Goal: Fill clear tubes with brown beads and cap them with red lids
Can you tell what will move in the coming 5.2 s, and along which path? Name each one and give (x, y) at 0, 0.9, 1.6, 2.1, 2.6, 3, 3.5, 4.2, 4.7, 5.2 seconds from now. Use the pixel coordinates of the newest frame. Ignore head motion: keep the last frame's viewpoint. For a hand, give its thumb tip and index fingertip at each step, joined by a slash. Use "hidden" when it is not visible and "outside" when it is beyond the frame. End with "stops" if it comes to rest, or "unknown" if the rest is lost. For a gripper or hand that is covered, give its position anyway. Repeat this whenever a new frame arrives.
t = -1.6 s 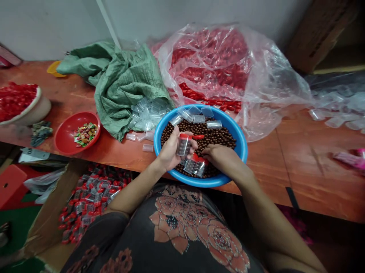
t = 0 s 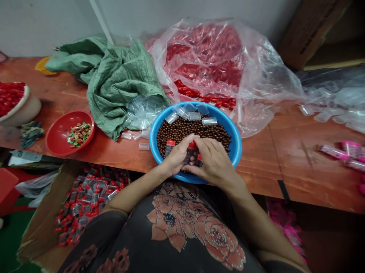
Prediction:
clear plastic tube: (209, 121) (209, 121) (199, 138) (214, 133) (207, 131) (202, 138) (193, 141) (196, 146) (194, 147) (191, 150)
red flip lid: hidden hidden hidden (262, 124) (234, 129) (212, 127) (212, 128) (197, 135) (196, 137) (192, 142)
left hand: (193, 133)/(204, 140) (209, 153)/(206, 152) (198, 137)/(200, 137) (211, 139)/(214, 133) (206, 138)/(206, 130) (200, 143)/(203, 136) (191, 141)/(198, 136) (200, 151)/(204, 143) (200, 151)/(203, 144) (196, 154)/(202, 149)
right hand: (186, 164)/(190, 138) (237, 116)/(233, 115) (227, 123)/(222, 126) (268, 123)/(273, 119) (241, 128)/(235, 122) (218, 130)/(216, 121) (222, 128)/(215, 123) (205, 143)/(200, 131) (200, 149)/(198, 132) (201, 153)/(193, 141)

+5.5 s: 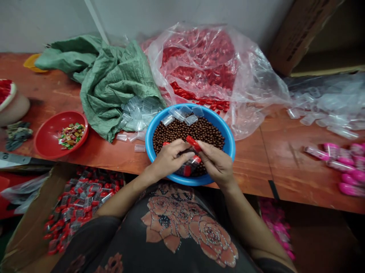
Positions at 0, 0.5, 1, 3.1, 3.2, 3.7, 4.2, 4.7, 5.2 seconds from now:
clear plastic tube: (189, 152) (191, 156) (185, 159) (175, 132) (175, 135) (179, 142) (187, 150) (185, 151) (189, 151)
red flip lid: (193, 143) (192, 143) (187, 147) (175, 121) (174, 124) (180, 130) (190, 139) stops
left hand: (195, 155)/(201, 147) (177, 134)/(194, 135) (184, 137)/(199, 145) (164, 115)/(185, 118) (165, 117)/(186, 121) (167, 119)/(194, 127) (183, 124)/(201, 138) (181, 122)/(202, 132) (186, 125)/(201, 135)
right hand: (201, 155)/(199, 142) (187, 160)/(193, 140) (185, 166)/(196, 137) (225, 110)/(223, 109) (228, 111)/(225, 111) (204, 135)/(200, 130) (195, 143)/(190, 139) (189, 166)/(202, 122) (187, 157)/(190, 133)

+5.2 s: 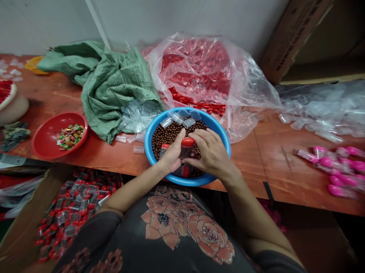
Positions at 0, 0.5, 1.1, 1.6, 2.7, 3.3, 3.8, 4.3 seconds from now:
bunch of filled red-capped tubes: (181, 166) (181, 166) (177, 162) (177, 159) (180, 158) (148, 157) (86, 233) hidden
left hand: (184, 127)/(198, 136) (190, 135)/(199, 142) (172, 151)/(166, 147) (177, 156)/(177, 149) (181, 155)/(179, 149) (152, 152)/(146, 142) (83, 228)/(83, 226) (87, 178)/(83, 173)
right hand: (185, 157)/(188, 134) (182, 162)/(187, 143) (181, 178)/(179, 159) (185, 172)/(182, 166) (182, 159)/(183, 145) (160, 158)/(162, 141) (91, 229)/(86, 211) (165, 163)/(160, 162)

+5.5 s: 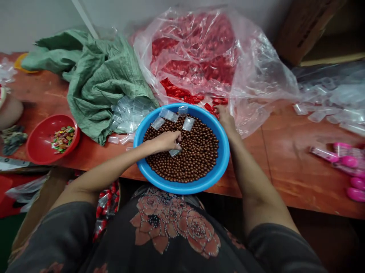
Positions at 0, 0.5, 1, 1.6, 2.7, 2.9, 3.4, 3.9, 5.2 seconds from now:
clear plastic tube: (175, 150) (189, 146) (192, 142) (194, 144) (176, 149) (173, 150) (174, 156) (177, 159) (177, 162)
red flip lid: hidden hidden (234, 119) (263, 134) (199, 148) (198, 148) (188, 150) (197, 151) (183, 153)
left hand: (178, 148)/(180, 142) (191, 151)/(193, 143) (190, 147)/(195, 140) (193, 149)/(195, 145) (176, 157)/(179, 145) (174, 158)/(176, 145) (169, 162)/(178, 151) (171, 167)/(180, 153) (177, 164)/(183, 154)

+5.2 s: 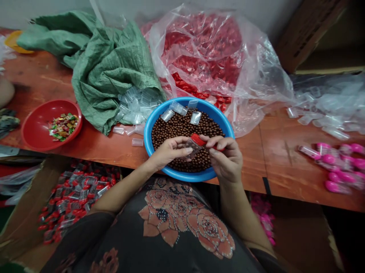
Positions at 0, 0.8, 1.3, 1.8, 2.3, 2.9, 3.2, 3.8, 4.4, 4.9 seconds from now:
clear plastic tube: (192, 149) (196, 148) (191, 147) (188, 149) (187, 153) (181, 153) (183, 154) (180, 156) (183, 155) (181, 157)
red flip lid: (199, 140) (208, 147) (201, 145) (195, 148) (192, 144) (188, 144) (189, 146) (190, 154) (185, 148) (180, 149)
left hand: (194, 150)/(197, 142) (195, 154)/(203, 143) (191, 152)/(197, 141) (189, 152)/(195, 142) (187, 140)/(194, 140) (182, 135)/(195, 136) (193, 147)/(187, 131) (192, 165)/(194, 139) (187, 137)/(191, 138) (193, 125)/(190, 129)
right hand: (210, 150)/(217, 150) (201, 152)/(201, 141) (200, 151)/(198, 138) (196, 154)/(189, 141) (182, 160)/(186, 137) (184, 160)/(189, 140) (197, 146)/(191, 138) (185, 175)/(192, 148) (177, 161)/(184, 147) (183, 165)/(185, 144)

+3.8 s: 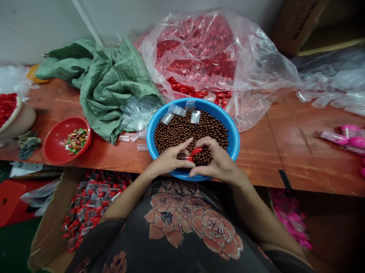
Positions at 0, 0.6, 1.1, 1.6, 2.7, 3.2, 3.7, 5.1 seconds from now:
red flip lid: (193, 154) (188, 148) (184, 149) (184, 149) (184, 149) hidden hidden hidden
clear plastic tube: (196, 117) (196, 117) (196, 117) (194, 124) (204, 128) (192, 137) (189, 141) (185, 152)
red flip lid: hidden hidden hidden hidden (261, 130) (208, 128) (195, 136) (189, 142)
left hand: (195, 164)/(195, 138) (187, 137)/(192, 138) (192, 125)/(190, 129) (194, 129)/(196, 120) (202, 133)/(202, 129) (191, 144)/(194, 135) (189, 145)/(191, 137) (184, 134)/(195, 132)
right hand: (189, 175)/(193, 148) (180, 162)/(186, 148) (187, 165)/(187, 145) (221, 103)/(220, 101) (257, 128)/(258, 120) (207, 133)/(202, 122) (200, 143)/(192, 127) (185, 161)/(189, 139)

